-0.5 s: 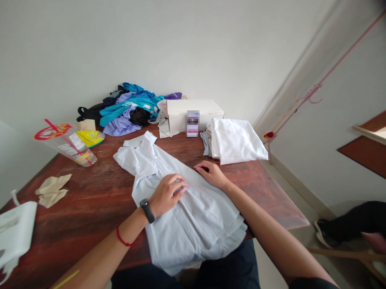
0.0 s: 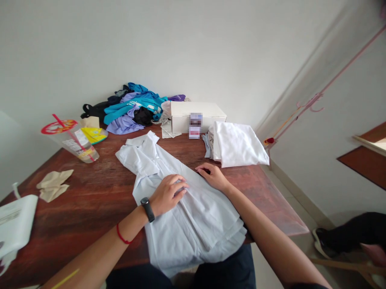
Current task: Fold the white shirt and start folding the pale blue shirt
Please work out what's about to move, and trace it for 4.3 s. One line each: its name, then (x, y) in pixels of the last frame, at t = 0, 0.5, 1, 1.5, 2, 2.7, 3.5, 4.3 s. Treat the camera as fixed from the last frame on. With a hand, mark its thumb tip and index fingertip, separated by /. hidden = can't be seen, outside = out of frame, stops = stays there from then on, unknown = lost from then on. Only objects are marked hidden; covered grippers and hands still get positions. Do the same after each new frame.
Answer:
pale blue collared shirt: (181, 202) (181, 203) (180, 204) (171, 212) (166, 220) (183, 225) (186, 224) (188, 223)
left hand: (185, 190)/(189, 189) (185, 190)/(189, 189) (184, 190)/(187, 192) (188, 193)/(190, 197) (197, 212)/(200, 213) (199, 216)/(200, 212) (195, 212)/(190, 215) (194, 214)/(188, 218)
right hand: (198, 169)/(195, 170) (198, 169)/(195, 170) (198, 169)/(195, 170) (189, 198)/(186, 192) (209, 220)/(207, 218) (224, 232)/(217, 223) (200, 207)/(197, 195) (223, 198)/(221, 206)

